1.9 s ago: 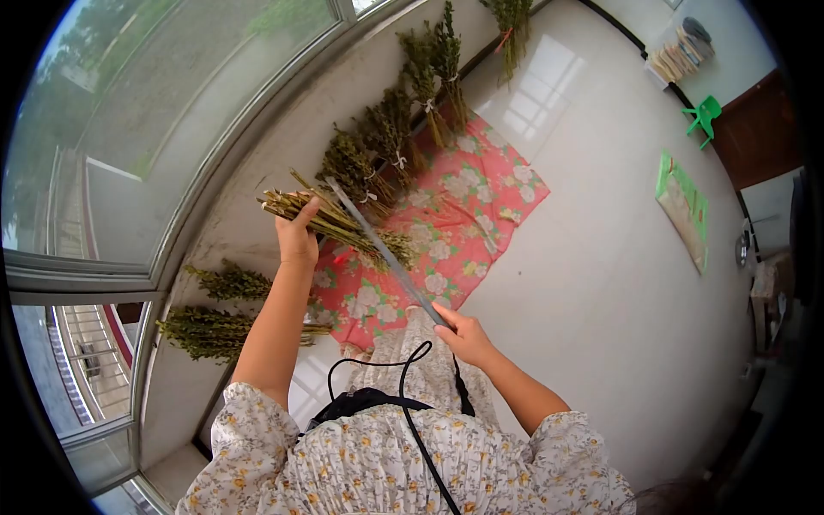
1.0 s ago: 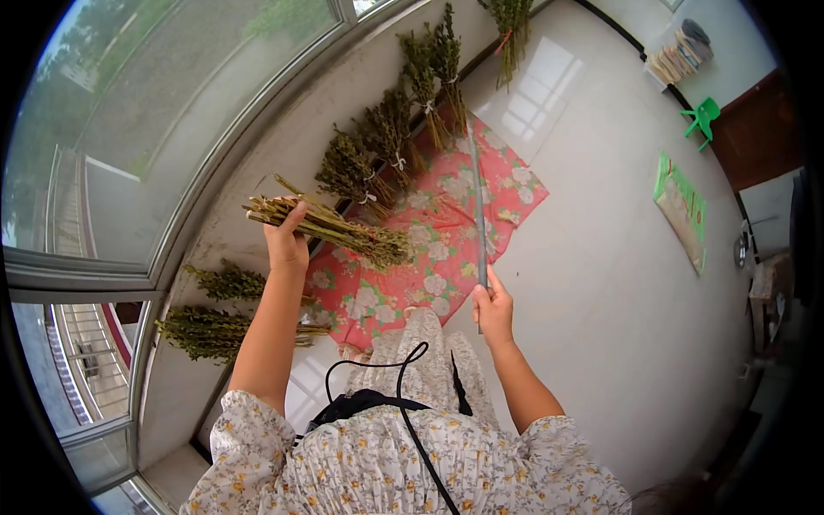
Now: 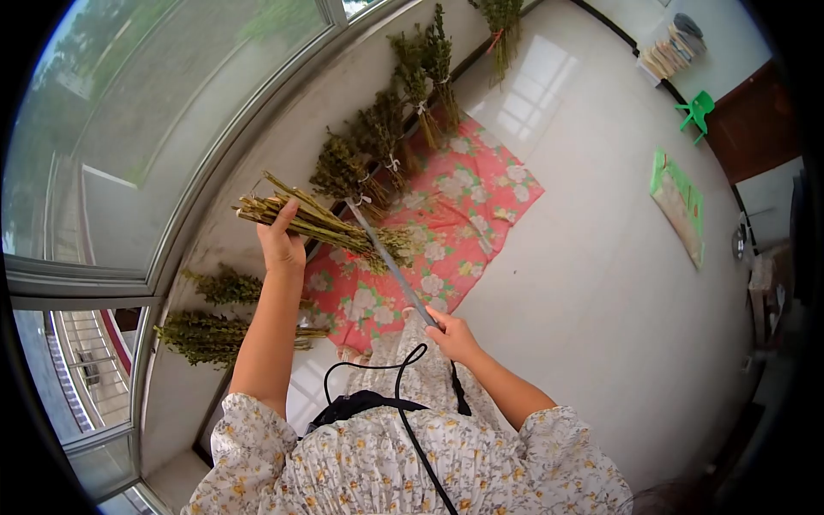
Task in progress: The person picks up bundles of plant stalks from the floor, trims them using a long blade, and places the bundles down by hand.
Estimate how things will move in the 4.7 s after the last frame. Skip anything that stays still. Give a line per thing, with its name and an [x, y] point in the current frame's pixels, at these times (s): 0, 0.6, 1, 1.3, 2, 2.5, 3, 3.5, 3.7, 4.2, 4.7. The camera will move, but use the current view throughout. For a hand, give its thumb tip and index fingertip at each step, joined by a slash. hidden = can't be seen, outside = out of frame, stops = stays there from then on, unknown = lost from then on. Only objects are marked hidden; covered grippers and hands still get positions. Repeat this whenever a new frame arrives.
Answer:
long gray blade: [393, 267] [404, 253] [376, 257] [382, 253] [397, 181] [338, 155] [407, 212] [372, 255] [408, 228] [381, 247] [378, 262]
left hand: [293, 199]/[279, 200] [292, 203]/[278, 204] [296, 200]/[281, 203] [296, 198]/[280, 201] [312, 200]/[296, 203] [352, 270]/[301, 194] [308, 219]/[295, 212] [304, 205]/[290, 195] [308, 207]/[294, 198] stops
right hand: [427, 333]/[426, 307] [431, 321]/[436, 299] [432, 320]/[436, 295] [431, 325]/[427, 300] [399, 281]/[406, 242] [358, 263]/[359, 230] [434, 300]/[437, 275] [417, 326]/[415, 300] [428, 321]/[427, 298] [427, 318]/[427, 292] [422, 330]/[419, 307]

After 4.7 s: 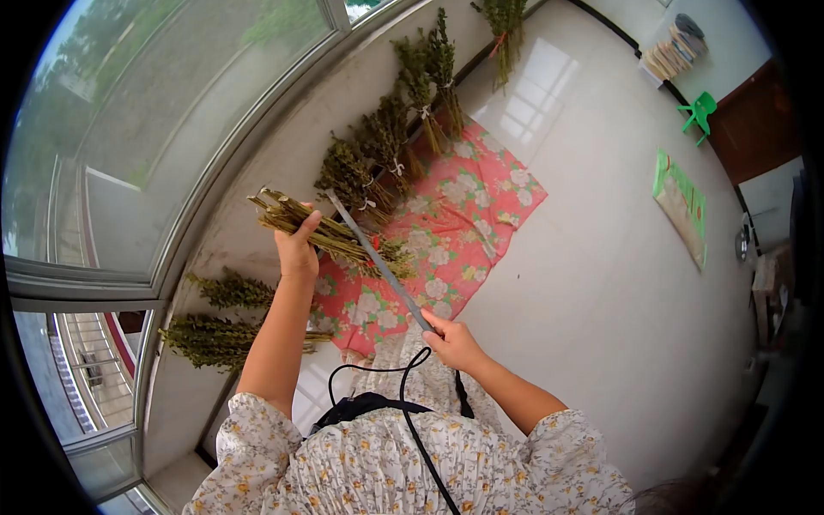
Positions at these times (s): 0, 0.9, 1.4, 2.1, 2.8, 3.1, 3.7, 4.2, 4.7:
long gray blade: [382, 267] [387, 273] [387, 271] [391, 267] [419, 257] [402, 269] [421, 220] [410, 223] [358, 160]
large stalk bundle with red tie: [333, 238] [334, 240] [328, 240] [331, 239] [335, 238] [335, 239] [332, 243] [331, 235] [355, 237]
left hand: [316, 213]/[302, 207] [318, 217]/[303, 209] [318, 218]/[303, 212] [320, 217]/[305, 211] [309, 211]/[295, 208] [309, 212]/[295, 209] [305, 213]/[293, 211] [299, 203]/[281, 201] [376, 244]/[340, 216]
right hand: [426, 334]/[423, 311] [432, 326]/[432, 304] [432, 332]/[428, 310] [433, 335]/[428, 313] [436, 330]/[437, 311] [439, 330]/[439, 314] [442, 309]/[446, 285] [430, 310]/[431, 282] [362, 258]/[369, 225]

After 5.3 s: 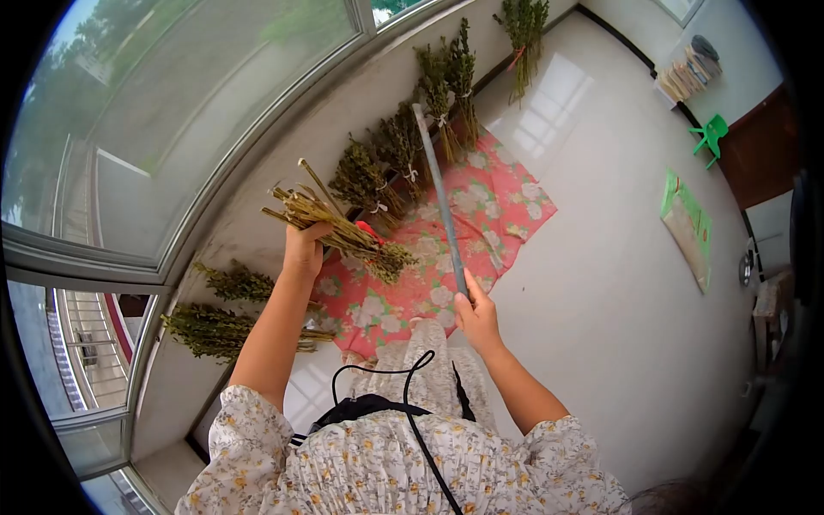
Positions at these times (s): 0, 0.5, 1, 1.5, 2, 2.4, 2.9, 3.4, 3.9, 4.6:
long gray blade: [444, 209] [423, 235] [453, 234] [412, 256] [417, 246] [434, 246] [412, 269] [420, 254] [425, 247] [414, 241]
left hand: [332, 224]/[321, 207] [323, 213]/[317, 192] [318, 219]/[313, 195] [319, 216]/[314, 193] [319, 219]/[314, 198] [315, 221]/[309, 197] [315, 215]/[310, 193] [313, 219]/[305, 198] [314, 222]/[307, 201] [310, 230]/[304, 208]
right hand: [453, 300]/[459, 277] [443, 320]/[445, 296] [458, 317]/[457, 294] [440, 333]/[443, 310] [443, 330]/[444, 307] [452, 322]/[455, 302] [442, 333]/[443, 314] [444, 325]/[444, 304] [448, 320]/[451, 300] [442, 319]/[441, 299]

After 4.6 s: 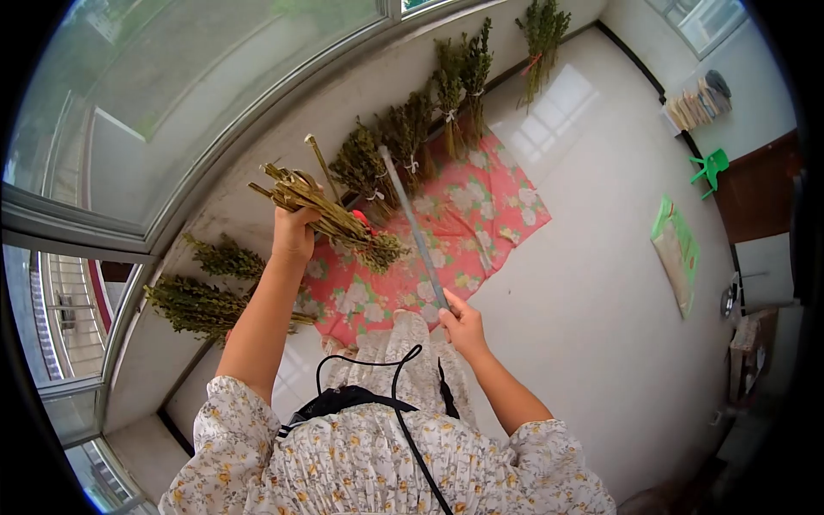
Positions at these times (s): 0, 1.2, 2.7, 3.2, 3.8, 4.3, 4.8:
long gray blade: [417, 234] [460, 271] [249, 151] [246, 219] [305, 229] [327, 238] [336, 243]
large stalk bundle with red tie: [333, 219] [280, 219] [278, 232] [280, 285] [210, 337] [217, 327] [220, 323]
left hand: [316, 212]/[311, 189] [204, 240]/[192, 209] [253, 316]/[217, 263] [261, 330]/[239, 305] [216, 341]/[213, 340] [224, 331]/[215, 332] [233, 348]/[222, 355]
right hand: [437, 316]/[438, 296] [434, 313]/[438, 305] [299, 284]/[301, 279] [287, 326]/[285, 302] [337, 330]/[330, 314] [351, 334]/[346, 318] [358, 333]/[354, 318]

